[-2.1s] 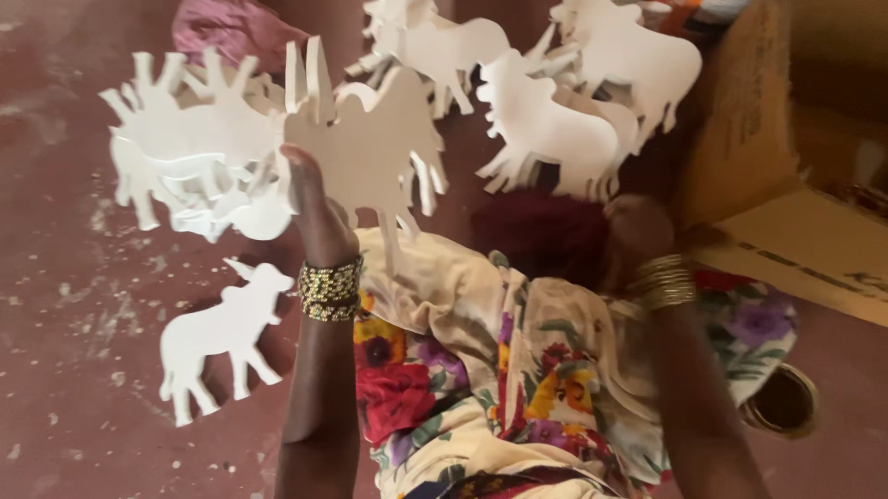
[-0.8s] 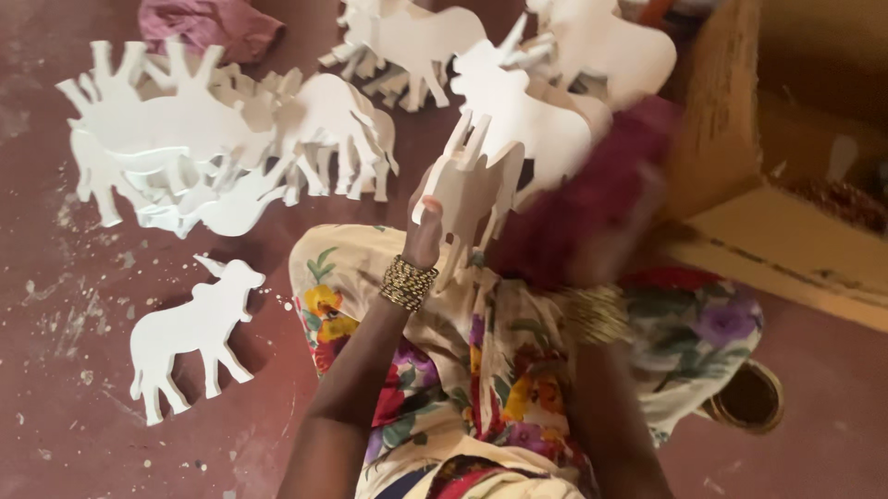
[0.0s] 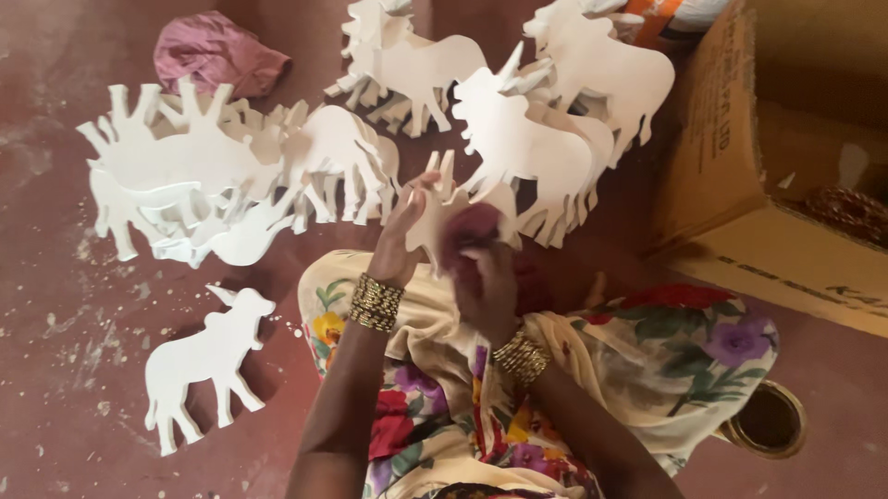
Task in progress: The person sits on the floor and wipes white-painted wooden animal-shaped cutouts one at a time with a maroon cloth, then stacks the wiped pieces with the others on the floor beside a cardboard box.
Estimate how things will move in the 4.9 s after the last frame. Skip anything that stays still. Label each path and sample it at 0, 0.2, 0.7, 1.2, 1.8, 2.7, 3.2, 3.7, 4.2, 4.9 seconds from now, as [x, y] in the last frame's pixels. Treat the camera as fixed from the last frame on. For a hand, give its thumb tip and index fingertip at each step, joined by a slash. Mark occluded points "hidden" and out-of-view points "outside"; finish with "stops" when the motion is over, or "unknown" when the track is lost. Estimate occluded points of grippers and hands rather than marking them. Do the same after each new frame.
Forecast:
white wooden bull cutout: [447, 219] [452, 227] [476, 210] [482, 210] [489, 210] [471, 225] [464, 248] [467, 226] [464, 173] [463, 180]
maroon cloth: [475, 233] [491, 200] [465, 256] [509, 207] [533, 245] [525, 243] [517, 269] [569, 269] [546, 271] [490, 255]
left hand: [421, 197]/[435, 176] [454, 217]/[434, 165] [449, 187]/[451, 154] [470, 199]/[500, 188] [482, 217]/[495, 182] [434, 253]/[435, 185] [437, 276]/[468, 202] [363, 177]/[397, 114] [477, 171]/[519, 181] [432, 204]/[483, 214]
right hand: [462, 262]/[473, 246] [492, 207]/[499, 191] [460, 284]/[465, 257] [495, 240]/[500, 199] [539, 253]/[546, 223] [524, 213]/[531, 192] [520, 230]/[522, 201] [558, 237]/[558, 217] [503, 291]/[519, 278] [446, 304]/[447, 278]

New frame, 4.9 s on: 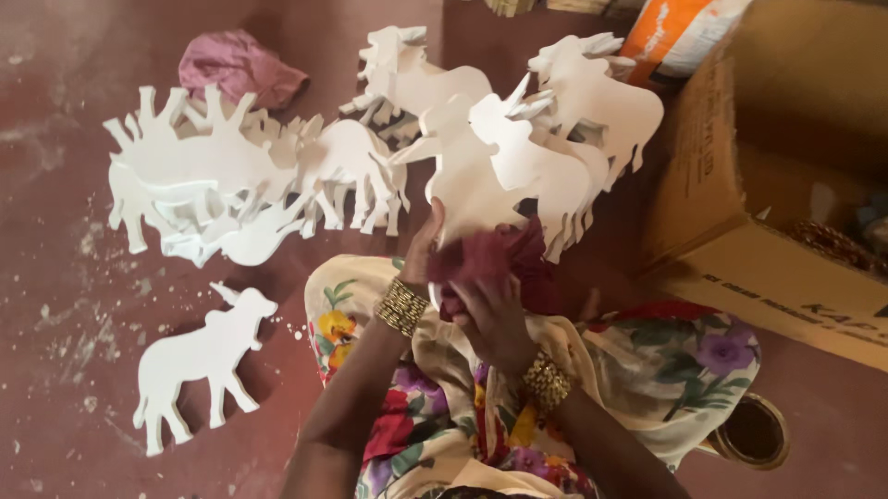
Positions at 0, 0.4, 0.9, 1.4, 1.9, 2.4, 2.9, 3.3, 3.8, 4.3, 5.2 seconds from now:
white wooden bull cutout: [469, 194] [478, 202] [431, 195] [513, 242] [529, 253] [539, 235] [522, 225] [486, 239] [369, 176] [537, 126] [621, 87]
maroon cloth: [493, 263] [521, 191] [560, 260] [571, 252] [577, 239] [588, 268] [540, 246] [525, 257] [453, 311] [478, 219] [478, 219]
left hand: [439, 214]/[486, 227] [474, 220]/[497, 230] [400, 183]/[467, 192] [488, 283]/[505, 235] [506, 299]/[524, 256] [508, 291]/[525, 234] [506, 274]/[513, 228] [497, 246]/[506, 223] [370, 185]/[380, 178] [470, 149]/[495, 129] [554, 151]/[558, 153]
right hand: [449, 309]/[451, 283] [493, 231]/[505, 229] [576, 274]/[580, 260] [571, 242]/[583, 226] [574, 237]/[569, 226] [588, 256]/[594, 237] [522, 239]/[519, 218] [506, 267]/[513, 251] [446, 308]/[465, 270] [598, 201]/[600, 199] [639, 157]/[635, 149]

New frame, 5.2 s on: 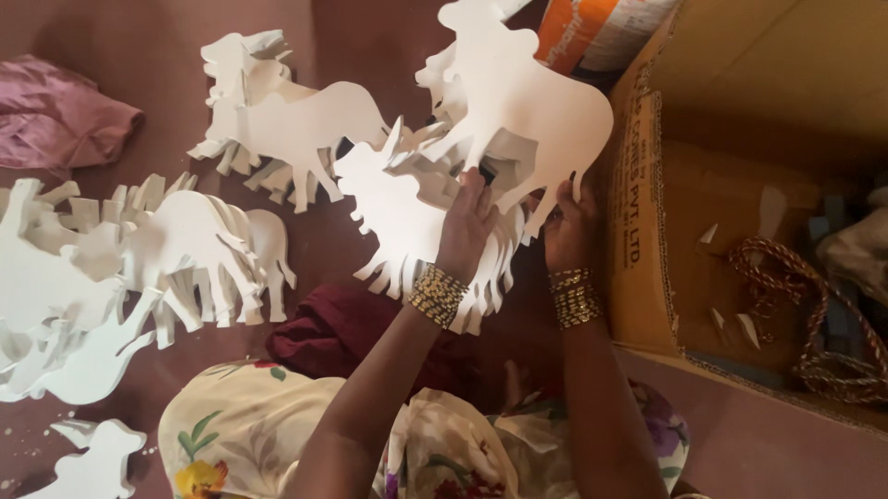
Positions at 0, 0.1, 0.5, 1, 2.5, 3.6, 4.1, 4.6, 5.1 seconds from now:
white wooden bull cutout: [530, 108] [531, 105] [546, 104] [554, 93] [542, 81] stops
white wooden bull cutout: [298, 125] [298, 125] [298, 125] [298, 125] [298, 125] [325, 127] [317, 130] [279, 62] [357, 254]
left hand: [463, 185]/[475, 173] [469, 178]/[481, 166] [458, 179]/[480, 170] [464, 192]/[476, 178] [347, 225]/[368, 210] [316, 266]/[331, 233] [311, 265]/[334, 236] [319, 264]/[342, 236] [287, 291]/[330, 239]
right hand: [566, 180]/[561, 166] [568, 177]/[565, 161] [582, 180]/[578, 164] [569, 178]/[578, 155] [524, 221]/[554, 194] [338, 156]/[377, 129] [327, 178]/[363, 143] [307, 126]/[318, 117] [397, 328]/[411, 283]

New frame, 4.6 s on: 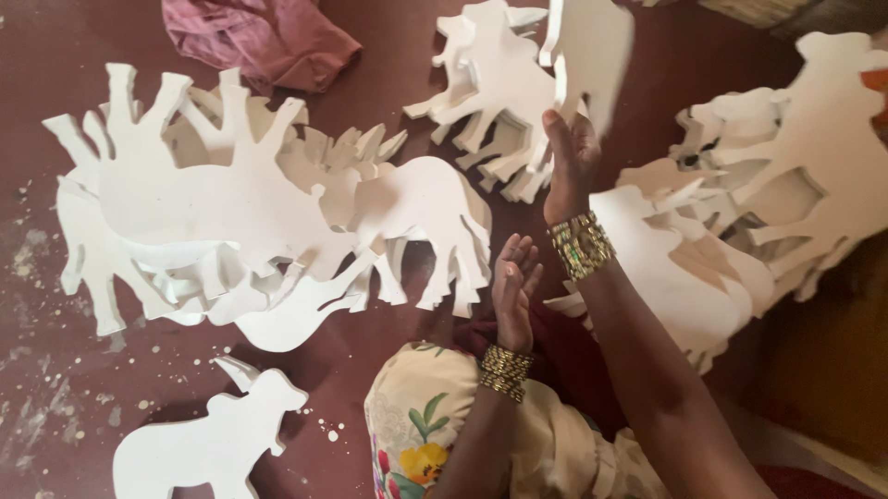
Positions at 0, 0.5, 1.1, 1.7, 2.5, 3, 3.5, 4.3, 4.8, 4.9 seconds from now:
white wooden bull cutout: [590, 55] [648, 289] [671, 356] [520, 355] [565, 378] [627, 396] [658, 474] [671, 462] [656, 432] [636, 411]
maroon cloth: [552, 347] [552, 347] [552, 347] [633, 387] [767, 413] [753, 397] [724, 376] [779, 452] [708, 360] [672, 326]
left hand: [508, 264]/[514, 237] [484, 286]/[516, 239] [532, 345]/[538, 315] [416, 362]/[417, 334] [481, 378]/[471, 337] [545, 376]/[543, 336] [591, 439]/[595, 387] [612, 448]/[627, 396] [618, 407]/[617, 359] [596, 382]/[593, 341]
right hand: [553, 122]/[555, 114] [622, 367]/[669, 331] [716, 376]/[716, 333] [772, 363]/[753, 349] [832, 385]/[824, 368] [677, 422]/[685, 409] [675, 347]/[717, 321] [729, 418]/[726, 404] [656, 375]/[661, 362] [646, 348]/[652, 331]

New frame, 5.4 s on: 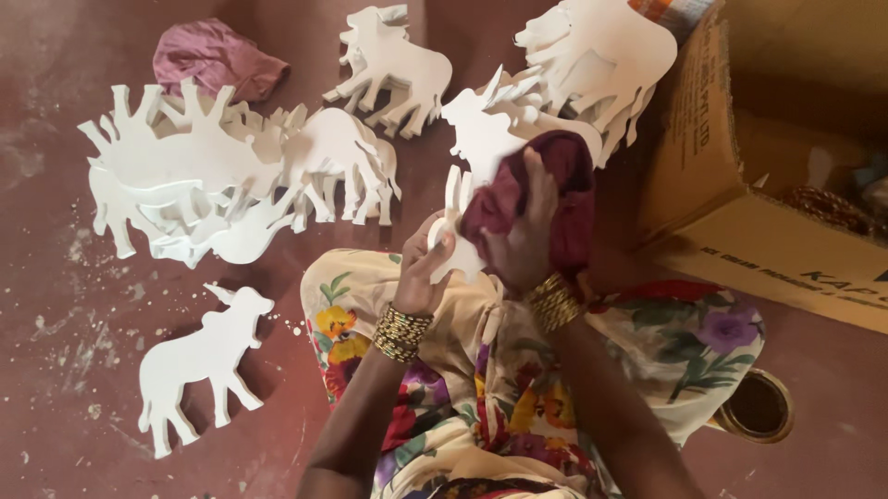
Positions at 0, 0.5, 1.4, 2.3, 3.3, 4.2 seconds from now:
white wooden bull cutout: [461, 233] [480, 210] [489, 205] [465, 170] [530, 168] [551, 181]
maroon cloth: [541, 194] [580, 190] [550, 212] [525, 248] [596, 232] [527, 237]
left hand: [450, 233]/[463, 211] [419, 230]/[425, 206] [410, 243]/[419, 207] [414, 215]/[407, 183] [441, 198]/[496, 210] [478, 250]/[487, 259]
right hand: [486, 222]/[497, 185] [612, 172]/[620, 167] [549, 186]/[575, 162] [482, 256]/[504, 239] [633, 198]/[633, 194] [494, 270]/[495, 248]

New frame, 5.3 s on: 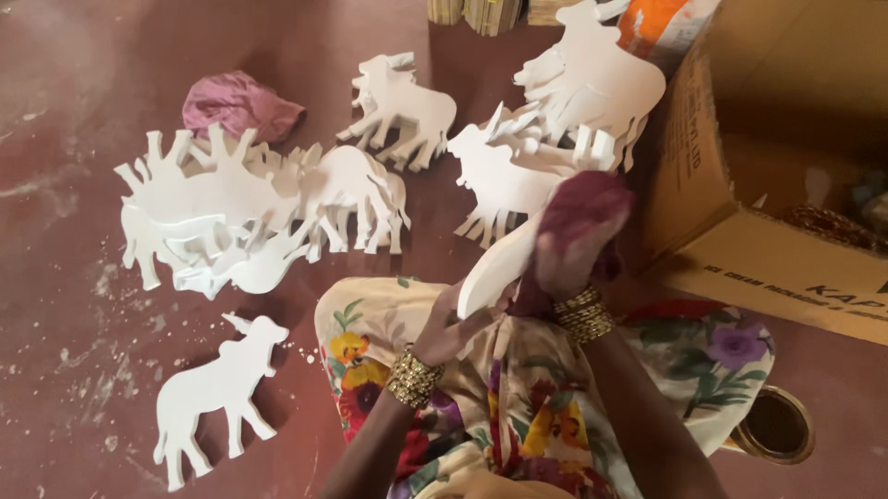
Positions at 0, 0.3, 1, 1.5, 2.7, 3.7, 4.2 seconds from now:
white wooden bull cutout: [524, 243] [531, 245] [546, 258] [518, 255] [431, 182] [627, 73] [614, 92]
maroon cloth: [580, 222] [585, 208] [595, 239] [583, 243] [522, 269] stops
left hand: [501, 314]/[508, 278] [499, 320]/[510, 286] [489, 334]/[506, 308] [453, 327]/[471, 287] [463, 252]/[469, 231] [546, 103]/[525, 86] [558, 100]/[542, 99]
right hand: [551, 230]/[589, 202] [548, 234]/[569, 217] [614, 177]/[630, 156] [633, 204]/[653, 168] [472, 327]/[489, 269] [634, 141]/[651, 122] [618, 161]/[665, 140]

